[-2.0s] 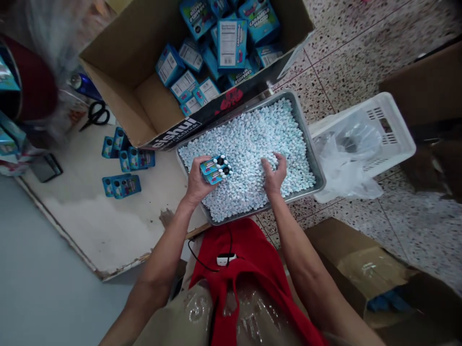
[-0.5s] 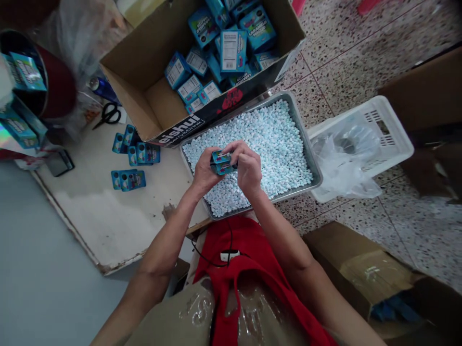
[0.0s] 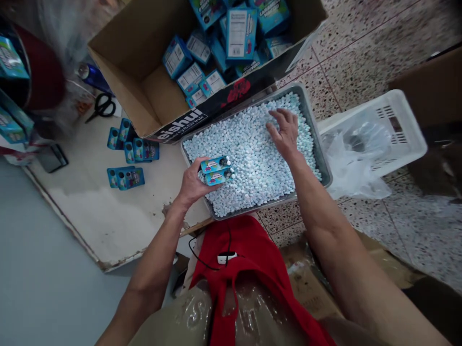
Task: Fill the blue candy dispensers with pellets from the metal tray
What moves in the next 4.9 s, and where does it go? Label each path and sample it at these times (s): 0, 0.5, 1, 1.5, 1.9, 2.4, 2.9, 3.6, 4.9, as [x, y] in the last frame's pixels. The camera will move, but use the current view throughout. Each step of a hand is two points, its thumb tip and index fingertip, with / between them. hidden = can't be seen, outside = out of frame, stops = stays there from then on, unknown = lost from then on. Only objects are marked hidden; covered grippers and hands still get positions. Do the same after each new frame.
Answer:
pair of blue candy dispensers: [215, 171] [215, 164] [229, 162] [222, 163] [201, 163] [199, 170] [170, 185] [225, 168] [148, 175]
left hand: [223, 185]/[211, 162] [216, 176]/[210, 155] [227, 171]/[229, 152] [227, 176]/[216, 152] [214, 180]/[197, 154] [208, 187]/[194, 160] [182, 197]/[165, 177] [219, 180]/[217, 158] [156, 174]/[138, 174]
right hand: [267, 123]/[269, 121] [261, 137]/[256, 141] [262, 141]/[248, 159] [272, 148]/[263, 153] [231, 161]/[242, 145] [266, 144]/[262, 146] [265, 143]/[261, 154] [251, 127]/[241, 154] [196, 113]/[205, 92]

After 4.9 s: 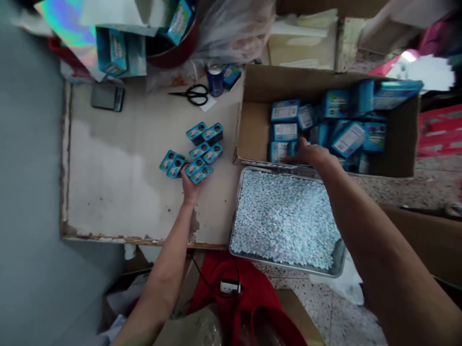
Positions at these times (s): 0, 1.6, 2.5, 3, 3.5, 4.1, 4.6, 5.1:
blue candy dispenser: [284, 111] hidden [283, 214] [273, 229] [282, 225] [294, 220] [307, 224] [292, 224]
blue candy dispenser: hidden [335, 213] [307, 224] [301, 259] [295, 263] [305, 239] [306, 244] [296, 240]
right hand: [279, 155]/[294, 144] [331, 238]/[335, 202] [316, 210]/[304, 224] [305, 260]/[299, 246] [293, 273]/[293, 254] [314, 244]/[307, 228] [307, 250]/[315, 233] [300, 255]/[308, 244]

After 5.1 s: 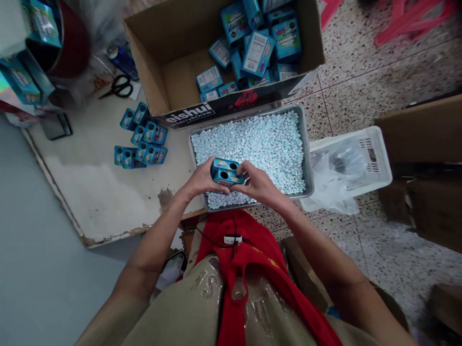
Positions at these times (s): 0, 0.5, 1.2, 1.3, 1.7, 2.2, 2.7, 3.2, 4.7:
blue candy dispenser: [225, 166] [229, 162] [216, 166] [216, 163] [196, 157] [220, 161] [230, 149] [229, 153] [225, 153]
blue candy dispenser: [228, 178] [241, 168] [224, 175] [224, 173] [201, 166] [222, 170] [231, 161] [231, 164] [224, 164]
left hand: [231, 193]/[220, 166] [232, 171]/[225, 156] [227, 182]/[211, 162] [227, 179]/[210, 162] [206, 175]/[193, 157] [218, 179]/[217, 162] [231, 169]/[229, 149] [234, 167]/[230, 147] [220, 168]/[226, 151]
right hand: [233, 188]/[239, 176] [238, 165]/[243, 163] [234, 174]/[232, 168] [232, 172]/[231, 168] [226, 143]/[224, 143] [230, 153]/[231, 146] [261, 132]/[247, 140] [268, 131]/[251, 143] [269, 145]/[249, 151]

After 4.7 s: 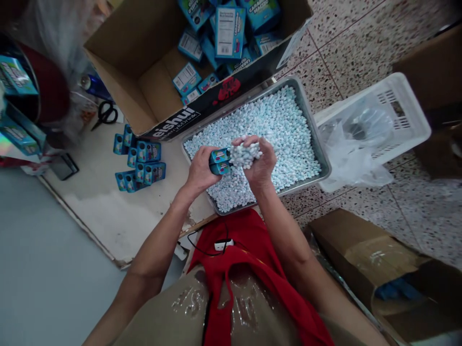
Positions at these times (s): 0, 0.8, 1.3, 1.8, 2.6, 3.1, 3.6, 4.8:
blue candy dispenser: [219, 157] [211, 161] [209, 160] [204, 157] [162, 177] [146, 208] [142, 199] [142, 199]
blue candy dispenser: [222, 168] [214, 173] [213, 170] [209, 167] [173, 184] [155, 208] [153, 201] [153, 201]
blue candy dispenser: [229, 33] [229, 33] [229, 33] [229, 33] [229, 33] [214, 47] [212, 137] [173, 163]
blue candy dispenser: hidden hidden hidden hidden hidden hidden [150, 80] [191, 48]
left hand: [219, 173]/[221, 153] [220, 177]/[210, 156] [215, 177]/[205, 157] [219, 172]/[211, 151] [183, 188]/[162, 175] [161, 207]/[148, 207] [159, 213]/[150, 213] [153, 159]/[159, 160]
right hand: [264, 137]/[243, 148] [255, 113]/[258, 118] [237, 135]/[236, 144] [247, 142]/[233, 151] [237, 106]/[245, 106] [181, 79]/[169, 49] [191, 148]/[188, 143] [192, 61]/[194, 53]

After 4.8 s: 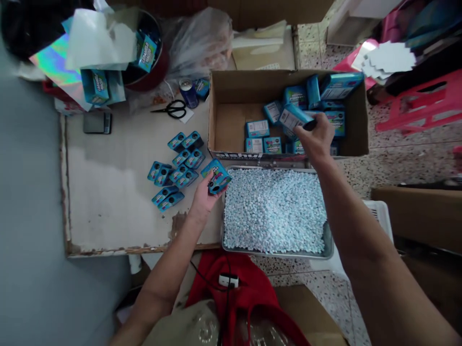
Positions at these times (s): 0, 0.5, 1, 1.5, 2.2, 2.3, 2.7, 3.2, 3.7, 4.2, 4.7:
blue candy dispenser: [216, 177] [227, 190] [241, 195] [249, 196] [247, 210] [245, 211] [232, 190] [240, 176] [253, 188] [275, 206] [261, 196]
blue candy dispenser: [296, 120] [273, 177] [257, 194] [259, 198] [262, 204] [260, 204] [240, 183] [256, 168] [272, 182] [297, 201] [276, 191]
left hand: [214, 169]/[214, 172] [233, 186]/[225, 183] [246, 187]/[244, 189] [258, 212]/[252, 191] [253, 210]/[251, 199] [251, 211]/[248, 198] [244, 206]/[235, 184] [252, 188]/[258, 163] [269, 201]/[270, 180] [284, 218]/[294, 191] [267, 204]/[275, 187]
right hand: [292, 128]/[297, 124] [271, 183]/[273, 170] [250, 211]/[251, 185] unknown

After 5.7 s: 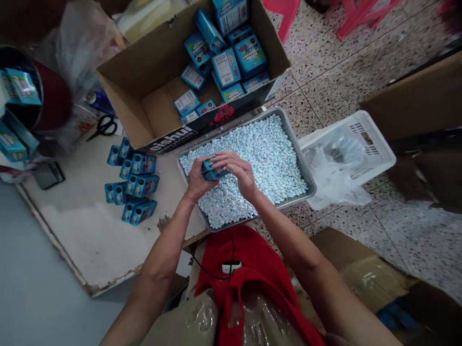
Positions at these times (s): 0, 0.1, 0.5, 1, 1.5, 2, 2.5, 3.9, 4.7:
blue candy dispenser: [213, 174] [212, 175] [205, 172] [221, 169] [224, 175] [224, 172] [211, 170] [220, 182] [195, 187]
blue candy dispenser: [211, 164] [208, 165] [200, 161] [217, 160] [222, 164] [221, 161] [208, 159] [219, 170] [191, 176]
left hand: [219, 179]/[211, 159] [216, 179]/[207, 160] [208, 177]/[198, 157] [218, 173]/[216, 157] [228, 177]/[223, 157] [223, 173]/[220, 155] [216, 179]/[203, 157] [218, 183]/[213, 164] [201, 192]/[189, 172]
right hand: [232, 164]/[219, 169] [249, 162]/[241, 159] [261, 160]/[266, 153] unknown

